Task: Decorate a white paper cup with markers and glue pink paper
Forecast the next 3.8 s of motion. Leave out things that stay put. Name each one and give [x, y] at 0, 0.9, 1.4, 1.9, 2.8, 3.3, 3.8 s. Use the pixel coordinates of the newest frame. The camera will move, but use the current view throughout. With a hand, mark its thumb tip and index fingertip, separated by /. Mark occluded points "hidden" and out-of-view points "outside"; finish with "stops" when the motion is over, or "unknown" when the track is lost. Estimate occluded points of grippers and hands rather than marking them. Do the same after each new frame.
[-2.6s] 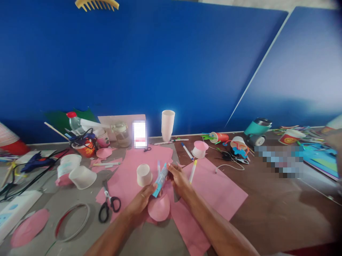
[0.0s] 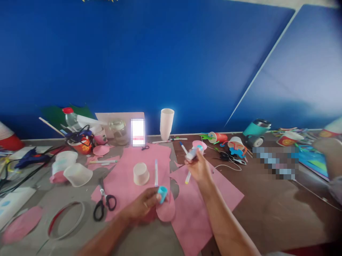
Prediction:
glue stick: [194, 153] [170, 162] [166, 166] [172, 162] [180, 155] [162, 168] [161, 169]
blue glue stick cap: [162, 193] [175, 251] [175, 251] [173, 201] [171, 167] [176, 153] [176, 153]
small pink paper circle: [166, 208] [155, 187] [156, 189] [194, 234] [157, 152] [152, 162] [152, 162]
left hand: [162, 199]/[165, 209] [150, 182]/[156, 182] [156, 189]/[159, 185] outside/[202, 248] [167, 157]/[161, 146] [159, 172]/[159, 166] [156, 174]/[156, 167]
right hand: [194, 145]/[190, 151] [174, 163]/[168, 159] [170, 168]/[165, 163] [174, 163]/[170, 158] [183, 156]/[181, 153] [171, 166]/[163, 163] [169, 162]/[166, 163]

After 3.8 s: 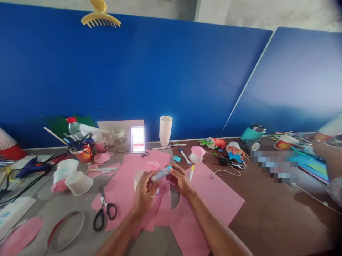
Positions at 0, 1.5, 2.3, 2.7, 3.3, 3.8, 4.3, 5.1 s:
glue stick: [162, 174] [164, 178] [162, 177] [162, 177] [163, 178] [182, 166] [176, 169] [171, 175]
small pink paper circle: [153, 168] [154, 170] [153, 169] [153, 168] [154, 169] [165, 189] [163, 187] [162, 189]
left hand: [157, 179]/[157, 173] [160, 183]/[161, 178] [159, 182]/[159, 177] [159, 181]/[159, 177] [160, 185]/[159, 176] [163, 186]/[161, 172] [167, 189]/[165, 188] [167, 188]/[168, 183]
right hand: [170, 168]/[167, 169] [173, 167]/[169, 169] [169, 171]/[168, 175] [171, 169]/[167, 173] [170, 175]/[165, 173] [188, 157]/[183, 158] [181, 164]/[175, 162] [172, 175]/[170, 175]

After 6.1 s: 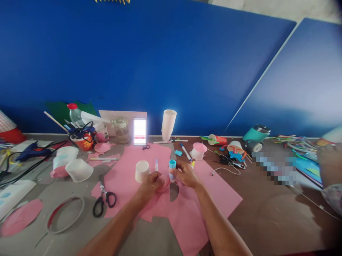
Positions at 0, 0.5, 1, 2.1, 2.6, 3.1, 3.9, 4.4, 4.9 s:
glue stick: [173, 170] [168, 174] [170, 171] [175, 169] [174, 168] [177, 168] [183, 165] [179, 162] [177, 167]
small pink paper circle: [163, 183] [161, 183] [162, 182] [163, 176] [165, 176] [165, 176] [165, 175] [163, 172] [161, 175]
left hand: [167, 178]/[161, 183] [167, 177]/[163, 182] [166, 178]/[161, 183] [160, 173]/[159, 174] [165, 177]/[161, 167] [163, 174]/[160, 166] [163, 174]/[161, 172] stops
right hand: [169, 169]/[172, 173] [163, 172]/[169, 176] [165, 168]/[170, 172] [167, 178]/[171, 175] [164, 173]/[175, 175] [167, 171]/[175, 174] [190, 150]/[180, 160] [184, 155]/[178, 159] [176, 161]/[173, 166]

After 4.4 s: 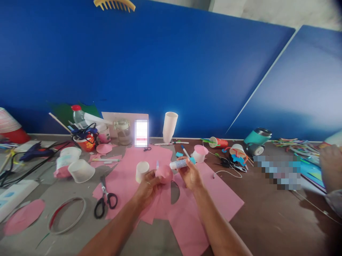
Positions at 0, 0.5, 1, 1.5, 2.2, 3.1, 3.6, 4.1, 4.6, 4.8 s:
glue stick: [181, 164] [178, 169] [186, 161] [179, 161] [179, 161] [175, 164] [182, 161] [168, 178] [163, 182] [165, 181]
small pink paper circle: [165, 174] [163, 177] [165, 174] [169, 176] [170, 169] [164, 172] [159, 179] [159, 182] stops
left hand: [166, 175]/[162, 175] [166, 175]/[161, 176] [165, 175]/[160, 179] [157, 181]/[165, 182] [156, 177]/[157, 168] [167, 179]/[163, 164] [164, 176]/[162, 173] [152, 165]/[165, 172] [156, 167]/[162, 173] [155, 167]/[166, 172]
right hand: [185, 157]/[180, 161] [178, 163]/[174, 168] [192, 156]/[182, 156] [182, 155]/[178, 152] [172, 164]/[174, 155] [169, 166]/[172, 157] [180, 159]/[176, 155] [164, 177]/[163, 175] [160, 184]/[159, 179] [162, 182]/[160, 178]

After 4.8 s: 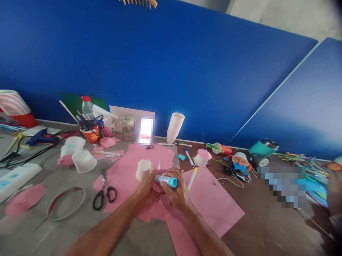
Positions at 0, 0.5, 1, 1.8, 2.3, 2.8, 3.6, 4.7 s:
glue stick: [166, 181] [166, 183] [166, 184] [172, 174] [170, 178] [166, 184] [172, 178] [166, 183]
left hand: [157, 165]/[167, 172] [159, 166]/[164, 169] [160, 167]/[163, 173] [163, 171]/[168, 168] [155, 165]/[165, 173] [157, 166]/[164, 177] [151, 164]/[164, 169] [158, 166]/[169, 173]
right hand: [163, 181]/[161, 177] [163, 185]/[160, 180] [162, 188]/[160, 183] [170, 175]/[169, 171] [168, 180]/[167, 175] [161, 187]/[160, 179] [169, 179]/[168, 174] [162, 185]/[161, 177]

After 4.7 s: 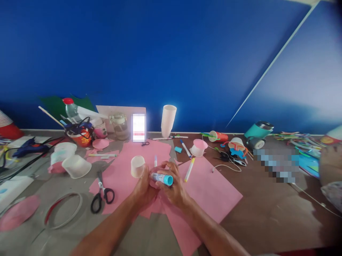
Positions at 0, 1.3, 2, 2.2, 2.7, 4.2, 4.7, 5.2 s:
glue stick: [162, 178] [161, 176] [165, 178] [166, 178] [168, 175] [167, 178] [167, 178] [173, 171]
small pink paper circle: [155, 179] [154, 176] [157, 181] [157, 178] [157, 173] [158, 175] [158, 176] hidden
left hand: [152, 162]/[165, 168] [147, 161]/[160, 165] [161, 168]/[164, 171] [158, 166]/[161, 169] [155, 163]/[161, 166] [157, 166]/[161, 164] [158, 167]/[163, 166] unknown
right hand: [158, 180]/[157, 173] [157, 178]/[156, 171] [161, 182]/[158, 176] [163, 182]/[160, 176] [164, 179]/[162, 173] [162, 180]/[161, 177] [163, 179]/[162, 176] [170, 172]/[169, 170]

